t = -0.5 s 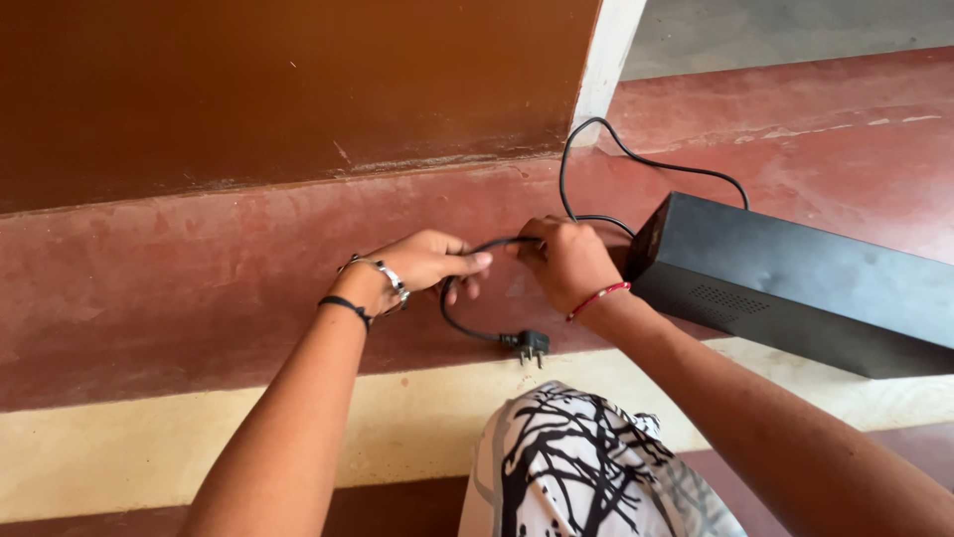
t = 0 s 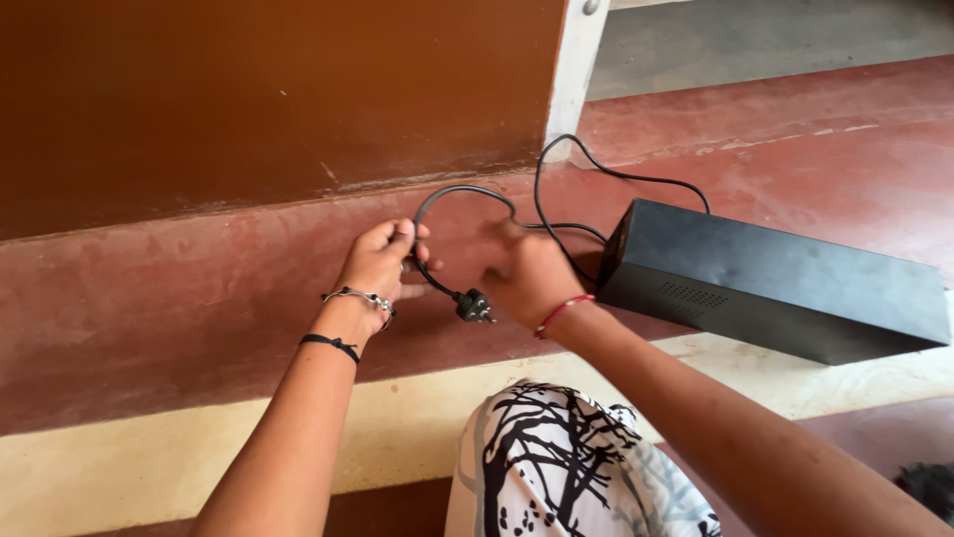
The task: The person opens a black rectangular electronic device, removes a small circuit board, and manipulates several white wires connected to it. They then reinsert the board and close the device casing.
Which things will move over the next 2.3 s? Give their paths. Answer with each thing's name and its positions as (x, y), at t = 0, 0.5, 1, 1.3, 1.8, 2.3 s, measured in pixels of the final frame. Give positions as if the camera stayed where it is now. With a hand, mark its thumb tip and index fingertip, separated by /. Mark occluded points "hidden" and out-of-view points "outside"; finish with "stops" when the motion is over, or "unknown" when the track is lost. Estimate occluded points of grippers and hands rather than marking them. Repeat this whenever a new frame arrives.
black power cord with three-pin plug: (473, 306) (456, 314) (374, 266) (367, 265) (405, 258) (398, 282)
left hand: (407, 223)/(424, 239) (389, 196)/(409, 198) (374, 225)/(394, 226) (370, 270)/(385, 232) (388, 260)/(387, 252) (380, 283)/(384, 272)
right hand: (484, 274)/(486, 226) (441, 300)/(436, 273) (389, 231)/(401, 241) (383, 231)/(403, 249) (427, 221)/(444, 246) (417, 240)/(423, 256)

